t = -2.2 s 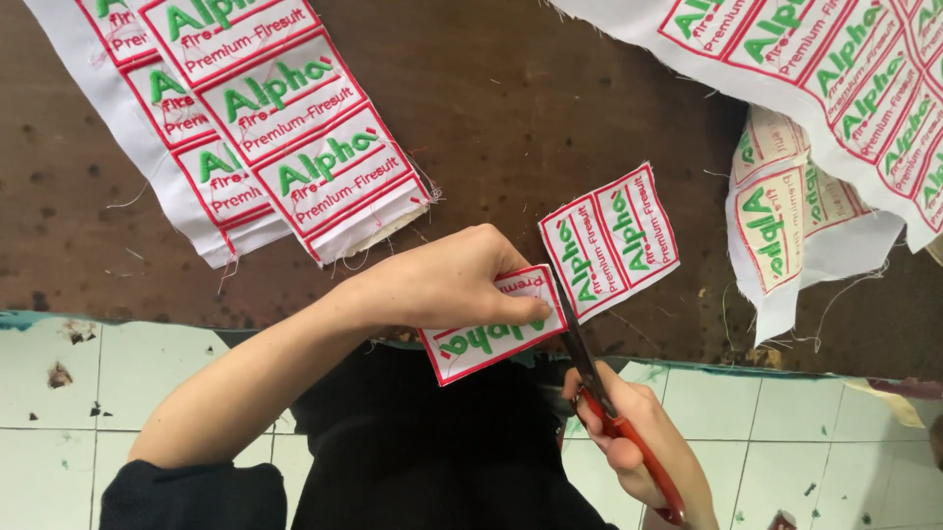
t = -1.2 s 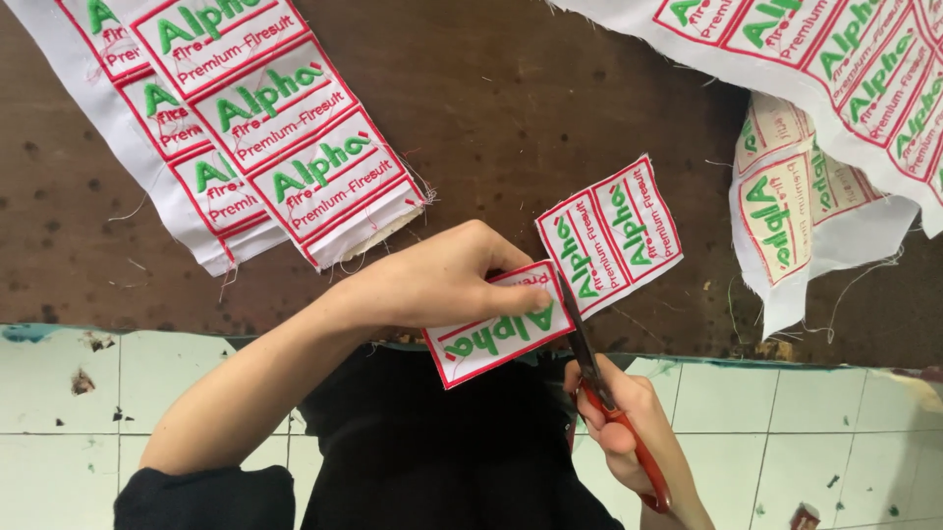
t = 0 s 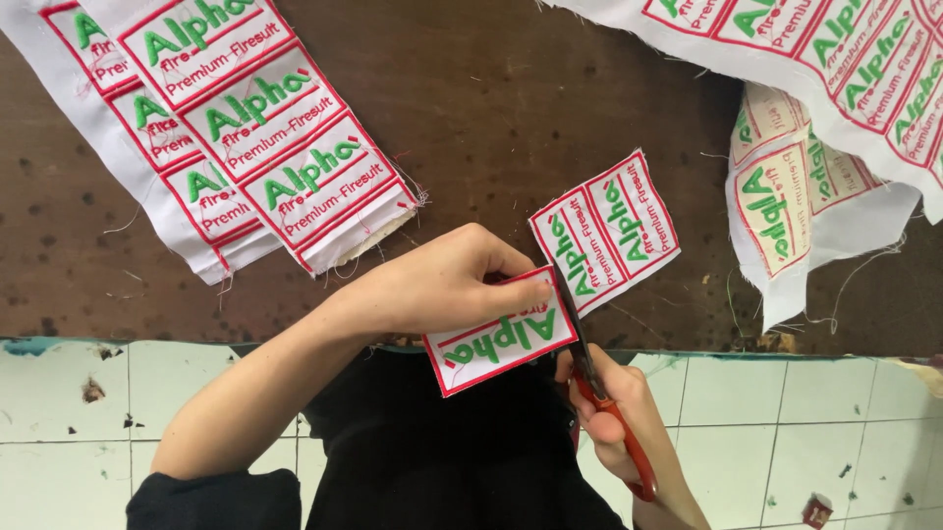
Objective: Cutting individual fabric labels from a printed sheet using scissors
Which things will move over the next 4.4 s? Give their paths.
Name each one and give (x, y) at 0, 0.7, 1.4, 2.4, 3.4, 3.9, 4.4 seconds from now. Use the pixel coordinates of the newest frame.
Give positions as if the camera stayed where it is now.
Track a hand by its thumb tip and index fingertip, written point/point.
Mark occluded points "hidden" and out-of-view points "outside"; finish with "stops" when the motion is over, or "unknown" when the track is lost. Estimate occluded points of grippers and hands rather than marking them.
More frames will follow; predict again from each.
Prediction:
red-handled scissors: (591, 380) (588, 384) (588, 376) (640, 381) (670, 381) (592, 406) (576, 388)
embroidered Alpha fabric label: (500, 331) (497, 342) (500, 356) (406, 21) stops
embroidered Alpha fabric label: (578, 252) (578, 252) (578, 252) (578, 252) (501, 305) (502, 289) (491, 278)
embroidered Alpha fabric label: (632, 215) (632, 215) (632, 215) (632, 215) (575, 262) (570, 250) (563, 242)
left hand: (549, 292)/(491, 314) (548, 305)/(501, 333) (546, 315)/(512, 343) (576, 250)/(548, 205) (533, 303)/(542, 307) (530, 301)/(535, 299) (519, 292)/(524, 289)
right hand: (610, 421)/(556, 381) (615, 430)/(538, 361) (641, 428)/(531, 354) (666, 390)/(596, 384) (673, 408)/(617, 353) (632, 462)/(550, 414) (602, 434)/(544, 397)

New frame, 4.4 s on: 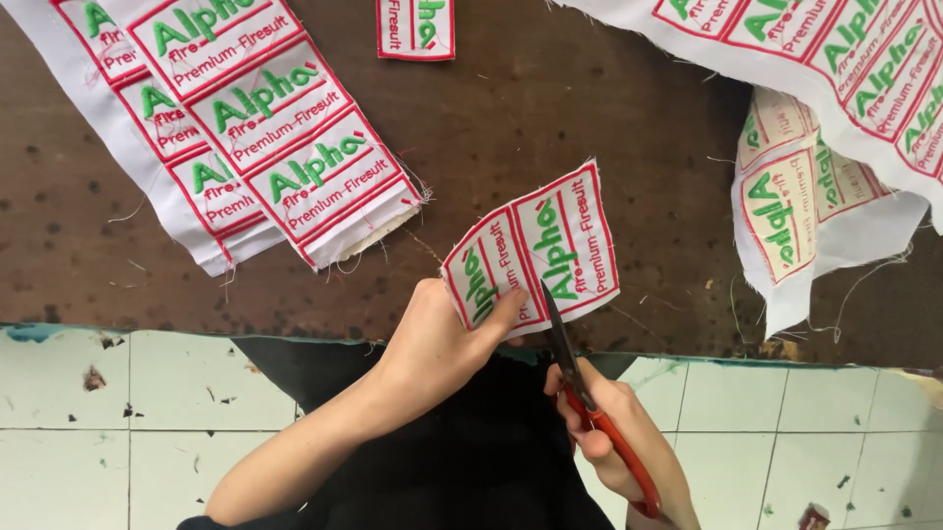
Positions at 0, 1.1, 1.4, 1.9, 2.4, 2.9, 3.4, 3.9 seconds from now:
embroidered Alpha fabric label: (494, 275) (496, 285) (494, 285) (504, 293) (506, 298) (505, 307) (511, 318) (512, 330)
embroidered Alpha fabric label: (567, 241) (567, 245) (567, 246) (575, 253) (579, 259) (571, 265) (573, 271) (575, 280)
left hand: (522, 291)/(526, 288) (527, 297)/(532, 301) (527, 297)/(533, 305) (535, 304)/(536, 330) (526, 282)/(527, 298) (522, 290)/(511, 317) (532, 302)/(514, 329) (523, 278)/(507, 301)
right hand: (601, 435)/(544, 397) (596, 432)/(545, 393) (595, 427)/(547, 392) (598, 424)/(549, 392) (588, 430)/(548, 388) (584, 427)/(547, 386) (582, 426)/(534, 355) (582, 432)/(538, 381)

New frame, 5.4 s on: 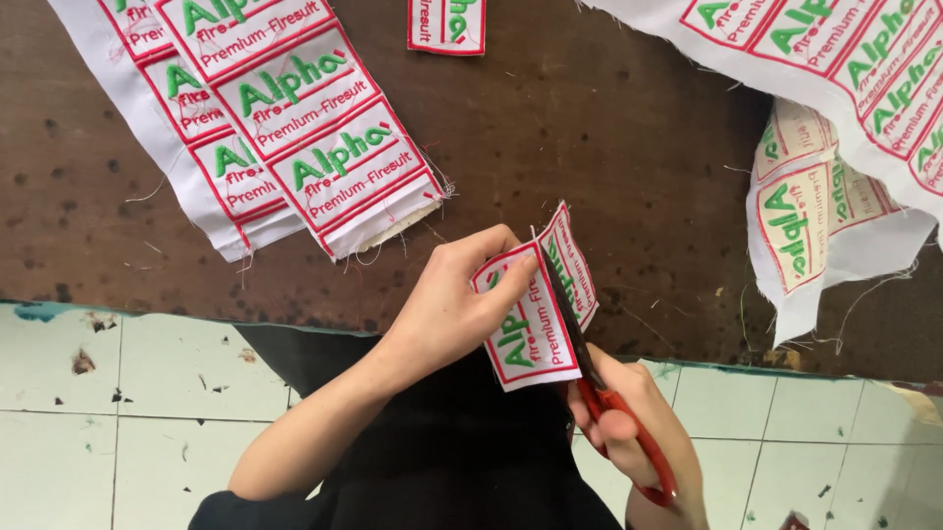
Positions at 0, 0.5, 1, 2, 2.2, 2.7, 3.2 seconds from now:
red-handled scissors: (589, 371) (590, 359) (590, 352) (599, 372) (601, 378) (636, 352) (612, 351)
embroidered Alpha fabric label: (525, 317) (536, 324) (536, 317) (481, 280) (470, 272) (503, 300) (523, 366)
embroidered Alpha fabric label: (567, 272) (579, 265) (581, 251) (556, 259) (556, 259) (616, 229) (620, 229)
left hand: (532, 259)/(505, 292) (542, 262)/(518, 292) (545, 254)/(522, 285) (442, 241)/(442, 247) (422, 241)/(422, 247) (468, 286)/(453, 276) (552, 368)/(527, 337)
right hand: (620, 422)/(566, 398) (616, 396)/(547, 361) (620, 380)/(533, 336) (695, 359)/(526, 366) (674, 369)/(528, 376) (654, 365)/(573, 343) (574, 359)/(562, 366)

